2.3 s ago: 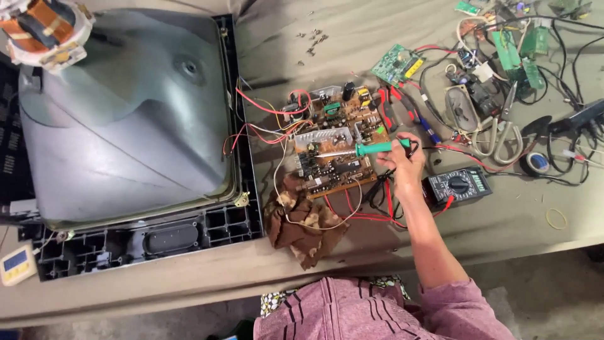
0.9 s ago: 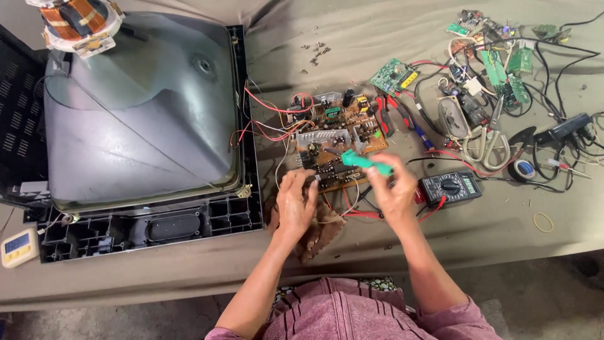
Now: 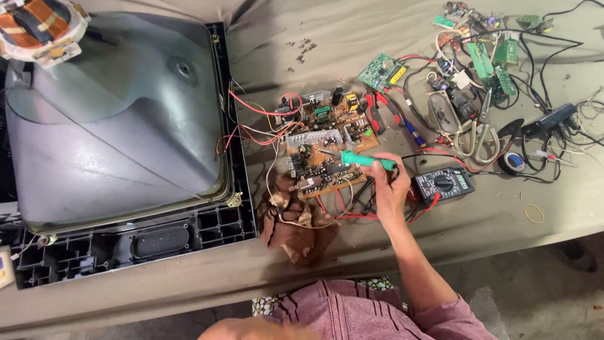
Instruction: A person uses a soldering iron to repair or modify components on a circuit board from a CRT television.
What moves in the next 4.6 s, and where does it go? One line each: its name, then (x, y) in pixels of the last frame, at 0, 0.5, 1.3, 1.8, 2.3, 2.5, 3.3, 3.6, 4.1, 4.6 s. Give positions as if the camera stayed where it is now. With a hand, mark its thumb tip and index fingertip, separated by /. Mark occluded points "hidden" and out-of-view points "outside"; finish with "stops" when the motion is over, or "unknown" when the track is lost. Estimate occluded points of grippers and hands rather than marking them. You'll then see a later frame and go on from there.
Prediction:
green-handled soldering iron: (357, 160) (354, 157) (354, 159) (354, 158) (346, 154) (348, 153) stops
crumpled brown cloth: (298, 227) (298, 227) (298, 227) (298, 227) (298, 227) (298, 227) (298, 227) (303, 219) (299, 217) (286, 238)
left hand: (285, 326)/outside (340, 337)/(359, 323) (308, 182)/(286, 160) (308, 181)/(287, 161) (306, 180)/(286, 160) (306, 181)/(286, 160) (303, 204)/(283, 173) (292, 218)/(277, 195) (310, 238)/(285, 200) (283, 265)/(272, 229)
right hand: (375, 163)/(374, 158) (371, 161)/(370, 155) (377, 159)/(374, 155) (378, 156)/(376, 153) (369, 151)/(366, 149) (370, 149)/(368, 147) (357, 147)/(355, 143) (356, 147)/(356, 143) stops

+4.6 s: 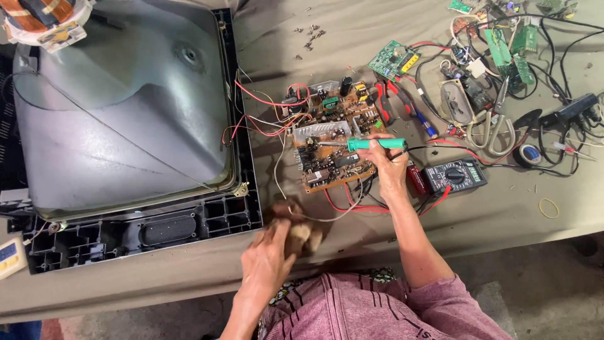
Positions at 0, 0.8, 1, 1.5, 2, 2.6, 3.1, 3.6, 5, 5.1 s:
crumpled brown cloth: (294, 229) (208, 217) stops
left hand: (291, 257)/(280, 221) (230, 233)/(189, 205) (264, 206)/(249, 186) (322, 185)/(294, 148) (316, 182)/(287, 150) (316, 178)/(290, 151) stops

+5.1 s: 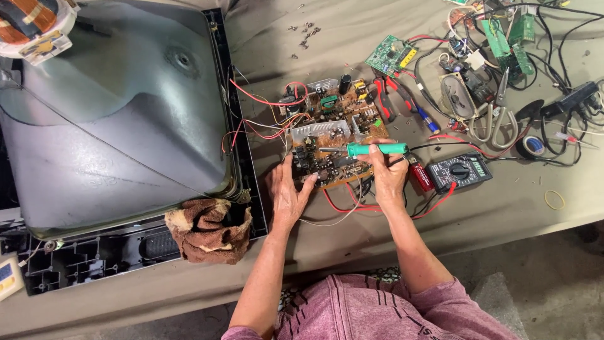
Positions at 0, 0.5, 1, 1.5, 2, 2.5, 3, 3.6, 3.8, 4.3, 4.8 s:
right hand: (371, 145)/(370, 143) (369, 150)/(368, 147) (380, 149)/(377, 144) (380, 145)/(377, 142) (384, 147)/(379, 144) (384, 146)/(378, 143) (388, 143)/(382, 140) (381, 141)/(377, 136) stops

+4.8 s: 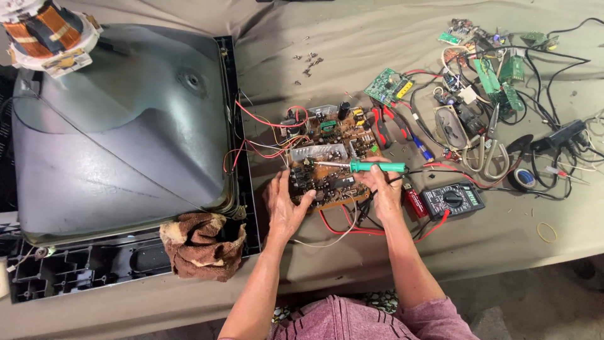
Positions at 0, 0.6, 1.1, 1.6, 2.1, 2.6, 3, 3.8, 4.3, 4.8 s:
green-handled soldering iron: (361, 166) (364, 166) (376, 162) (390, 146) (399, 154) (397, 172) (393, 170) (404, 164) (398, 179) (385, 185)
large brown TV circuit board: (331, 154) (332, 153) (331, 154) (330, 155) (333, 161) (332, 173) (332, 173) (334, 168) (335, 172) (335, 177)
left hand: (313, 195)/(289, 172) (314, 195)/(290, 170) (319, 204)/(289, 171) (319, 205)/(289, 171) (323, 214)/(289, 177) (319, 221)/(288, 186) (318, 221)/(287, 187) (313, 215)/(285, 185) unknown
right hand: (374, 165)/(369, 159) (375, 164)/(370, 158) (392, 159)/(385, 158) (413, 141)/(412, 150) (422, 147)/(420, 153) (416, 166)/(407, 168) (415, 163)/(409, 167) (426, 158)/(414, 159) (416, 174)/(409, 175) (405, 181)/(399, 179)

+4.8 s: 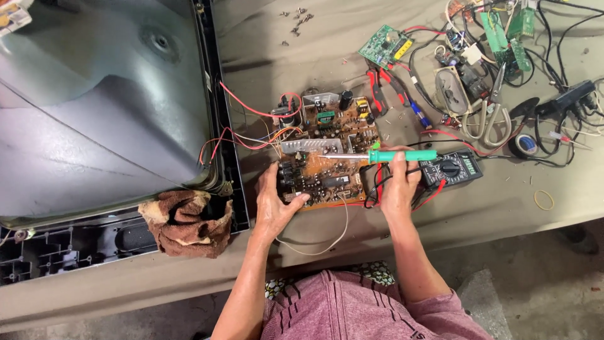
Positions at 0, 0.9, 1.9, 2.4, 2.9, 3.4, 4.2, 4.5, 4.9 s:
green-handled soldering iron: (379, 157) (358, 158) (357, 159) (360, 160) (356, 159) (350, 164) stops
right hand: (401, 153)/(394, 151) (370, 160)/(367, 159) (370, 158)/(366, 158) (369, 158)/(365, 157) (364, 156)/(361, 153) (358, 161)/(355, 158) (351, 167)/(349, 165) (350, 166)/(348, 163) (355, 163)/(352, 161)

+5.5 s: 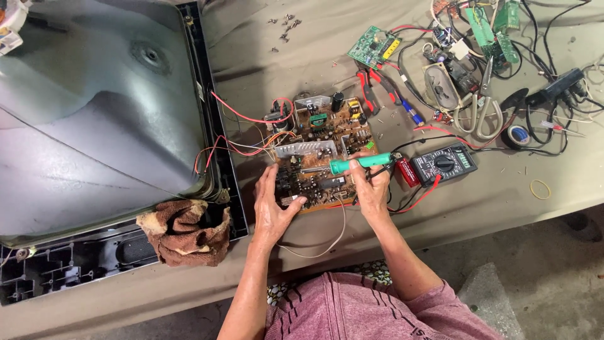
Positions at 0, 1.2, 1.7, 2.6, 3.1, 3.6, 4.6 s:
green-handled soldering iron: (346, 165) (395, 119) (394, 118) (384, 121) (382, 119) (383, 101) (375, 106)
large brown TV circuit board: (320, 151) (331, 148) (334, 148) (327, 150) (326, 150) (325, 150) hidden
left hand: (305, 202)/(276, 167) (319, 167)/(309, 143) (283, 170)/(277, 158) (272, 175)/(276, 165) unknown
right hand: (351, 163)/(348, 161) (407, 113)/(402, 115) (403, 113)/(399, 112) (394, 119)/(390, 120) (393, 115)/(388, 114) (393, 91)/(388, 98) (383, 99)/(379, 111)

